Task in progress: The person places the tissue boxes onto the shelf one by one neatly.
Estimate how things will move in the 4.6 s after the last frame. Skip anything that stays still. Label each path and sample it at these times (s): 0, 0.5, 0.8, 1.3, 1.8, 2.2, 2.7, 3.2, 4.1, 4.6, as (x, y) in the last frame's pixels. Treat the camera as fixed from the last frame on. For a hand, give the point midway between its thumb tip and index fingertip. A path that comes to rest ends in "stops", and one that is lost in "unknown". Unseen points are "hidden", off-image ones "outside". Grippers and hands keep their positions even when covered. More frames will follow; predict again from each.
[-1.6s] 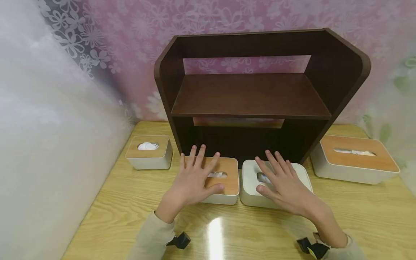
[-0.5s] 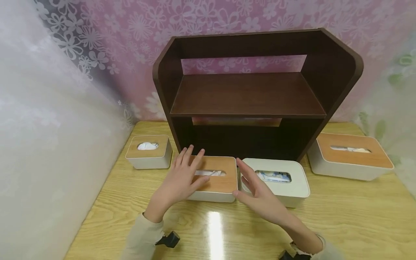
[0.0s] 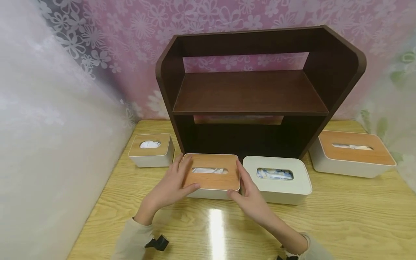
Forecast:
tissue box with orange wooden lid: (210, 176) (210, 176) (209, 175) (207, 176) (207, 173) (208, 164) (208, 158) (210, 153) (210, 151) (211, 147)
left hand: (200, 169) (194, 169) (193, 169) (190, 171) (191, 172) (193, 164) (194, 159) (194, 158) (192, 160) (192, 162)
right hand: (236, 174) (236, 179) (236, 180) (236, 181) (233, 178) (235, 168) (236, 159) (236, 153) (237, 165) (237, 159)

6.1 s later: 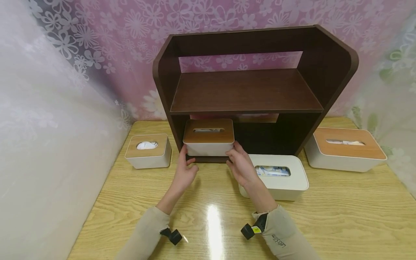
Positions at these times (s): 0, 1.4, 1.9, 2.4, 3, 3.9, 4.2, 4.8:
all-white tissue box: (274, 176) (274, 176) (274, 176) (274, 176) (274, 177) (272, 177) (270, 174) (267, 166)
left hand: (195, 154) (231, 161) (247, 169) (246, 171) (248, 172) (249, 174) (246, 171) (243, 166)
right hand: (234, 146) (269, 158) (297, 170) (304, 173) (303, 174) (299, 176) (296, 173) (293, 165)

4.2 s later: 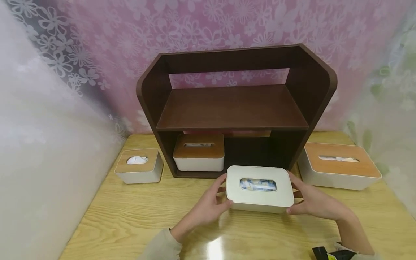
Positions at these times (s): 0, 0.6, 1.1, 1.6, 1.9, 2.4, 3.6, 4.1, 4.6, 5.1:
all-white tissue box: (259, 189) (255, 181) (255, 177) (254, 173) (254, 171) (254, 168) (252, 160) (252, 156) stops
left hand: (234, 186) (232, 180) (232, 180) (231, 181) (231, 180) (232, 181) (236, 179) (238, 176) stops
right hand: (285, 189) (282, 181) (284, 179) (284, 178) (284, 179) (285, 178) (285, 172) (283, 171) stops

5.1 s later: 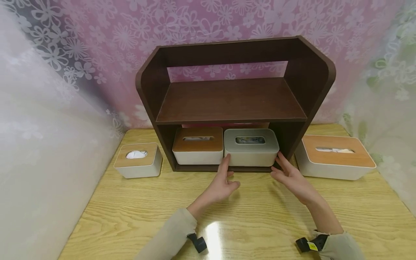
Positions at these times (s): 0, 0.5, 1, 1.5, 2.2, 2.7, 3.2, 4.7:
left hand: (238, 166) (235, 168) (213, 179) (174, 183) (120, 170) (122, 167) (128, 167) (133, 169)
right hand: (279, 162) (276, 164) (251, 176) (210, 178) (166, 182) (160, 171) (157, 169) (172, 179)

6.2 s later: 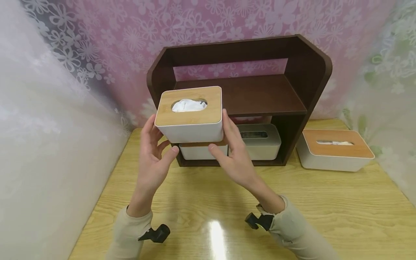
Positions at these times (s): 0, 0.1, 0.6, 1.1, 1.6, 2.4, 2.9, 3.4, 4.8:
small tissue box with bamboo lid: (190, 114) (191, 113) (192, 106) (192, 100) (193, 95) (192, 88) (192, 86) stops
left hand: (172, 131) (172, 130) (172, 122) (175, 118) (177, 115) (180, 106) (182, 102) (180, 101) (222, 150)
right hand: (221, 128) (222, 125) (223, 114) (224, 103) (222, 104) (219, 101) (218, 97) (220, 97) (266, 150)

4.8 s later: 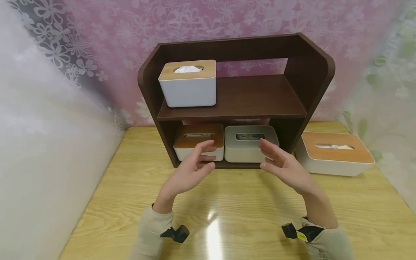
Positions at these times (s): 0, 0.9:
left hand: (220, 153) (293, 171)
right hand: (265, 152) (366, 148)

